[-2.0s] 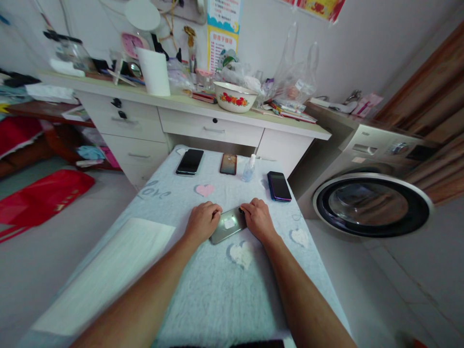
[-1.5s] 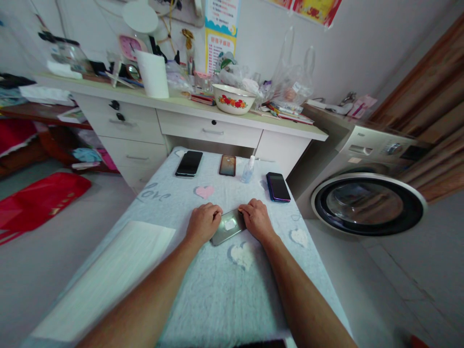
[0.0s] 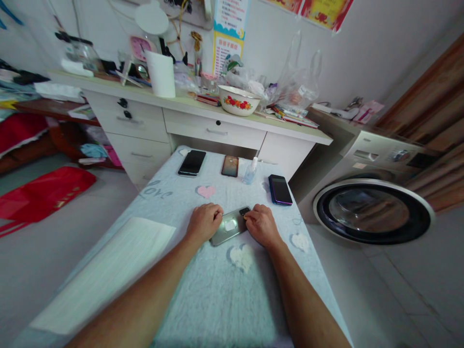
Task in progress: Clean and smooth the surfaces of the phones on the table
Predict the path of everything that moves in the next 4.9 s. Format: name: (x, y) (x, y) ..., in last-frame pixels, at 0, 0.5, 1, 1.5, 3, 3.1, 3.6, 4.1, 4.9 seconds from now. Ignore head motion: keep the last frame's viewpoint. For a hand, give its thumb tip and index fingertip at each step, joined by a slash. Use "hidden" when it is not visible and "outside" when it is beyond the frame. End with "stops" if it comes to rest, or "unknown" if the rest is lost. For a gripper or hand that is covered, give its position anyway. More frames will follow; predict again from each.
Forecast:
left hand: (219, 215)/(222, 217) (219, 216)/(222, 218) (220, 216)/(222, 218) (229, 240)/(224, 219) (224, 235)/(221, 216) (224, 220)/(219, 215) (215, 207)/(215, 213) stops
right hand: (249, 218)/(244, 220) (246, 219)/(240, 220) (249, 212)/(244, 211) (245, 211)/(241, 211) (240, 217)/(236, 218) (240, 218)/(238, 220) (240, 231)/(233, 228) (251, 223)/(246, 220) (243, 223)/(239, 223)

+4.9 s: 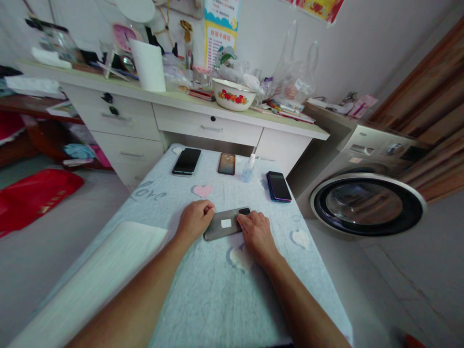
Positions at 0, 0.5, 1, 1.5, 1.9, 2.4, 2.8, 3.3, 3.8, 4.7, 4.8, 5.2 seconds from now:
right hand: (242, 222)/(238, 223) (236, 221)/(237, 217) (240, 231)/(236, 227) (245, 228)/(240, 221) (251, 223)/(248, 222) (238, 230)/(233, 225) (249, 222)/(245, 220) (256, 223)/(254, 224) (244, 237)/(239, 229) (254, 223)/(250, 220) (251, 224)/(247, 222) (232, 231)/(229, 225)

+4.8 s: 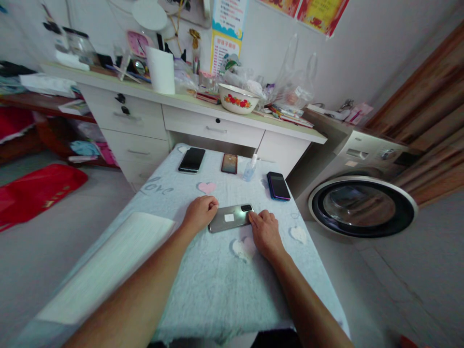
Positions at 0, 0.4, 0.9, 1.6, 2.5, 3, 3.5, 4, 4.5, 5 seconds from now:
left hand: (215, 208)/(217, 209) (214, 208)/(217, 210) (212, 204)/(216, 205) (209, 195)/(211, 195) (207, 193)/(209, 192) stops
right hand: (253, 219)/(249, 218) (234, 225)/(231, 220) (226, 220)/(224, 219) (241, 212)/(238, 213) (214, 214)/(213, 217) (229, 211)/(227, 212) (238, 209)/(236, 211) (219, 213)/(217, 214) (212, 216)/(209, 218) (211, 218)/(207, 219)

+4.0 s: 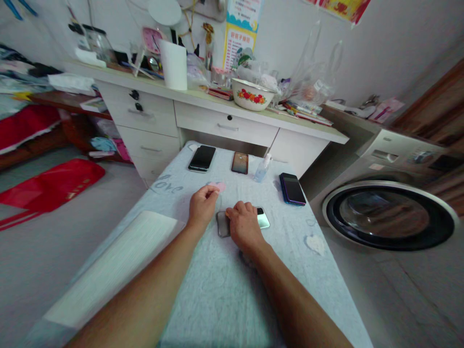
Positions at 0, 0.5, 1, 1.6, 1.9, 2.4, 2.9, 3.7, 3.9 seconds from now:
left hand: (217, 192)/(219, 193) (216, 191)/(219, 194) (217, 191)/(220, 194) (217, 192)/(220, 194) (217, 192)/(220, 195) (219, 206)/(222, 208) (218, 207)/(222, 206) stops
right hand: (229, 215)/(227, 216) (222, 219)/(218, 220) (220, 221)/(216, 222) (223, 214)/(222, 216) (233, 213)/(231, 215) (232, 214)/(230, 216) (225, 223)/(220, 224) (235, 217)/(230, 217) (238, 213)/(236, 215)

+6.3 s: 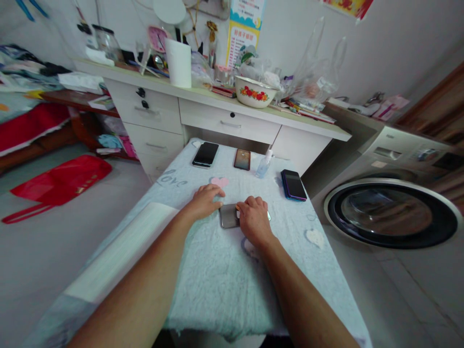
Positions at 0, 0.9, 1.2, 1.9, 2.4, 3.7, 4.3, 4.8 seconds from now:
right hand: (240, 208)/(237, 209) (227, 210)/(223, 209) (229, 209)/(225, 209) (229, 206)/(227, 206) (221, 209)/(218, 209) (223, 219)/(217, 220) (222, 226)/(219, 230) (223, 230)/(221, 235)

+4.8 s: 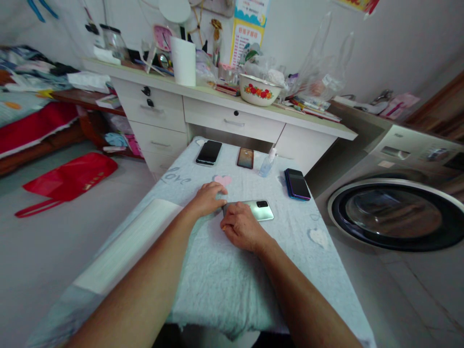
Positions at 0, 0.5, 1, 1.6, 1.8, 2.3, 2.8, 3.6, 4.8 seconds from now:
right hand: (226, 227)/(224, 233) (227, 227)/(224, 234) (228, 228)/(225, 234) (228, 228)/(225, 234) (228, 228)/(224, 234) (228, 228)/(224, 234) (228, 228)/(224, 233) (227, 228)/(224, 233) (231, 219)/(226, 221)

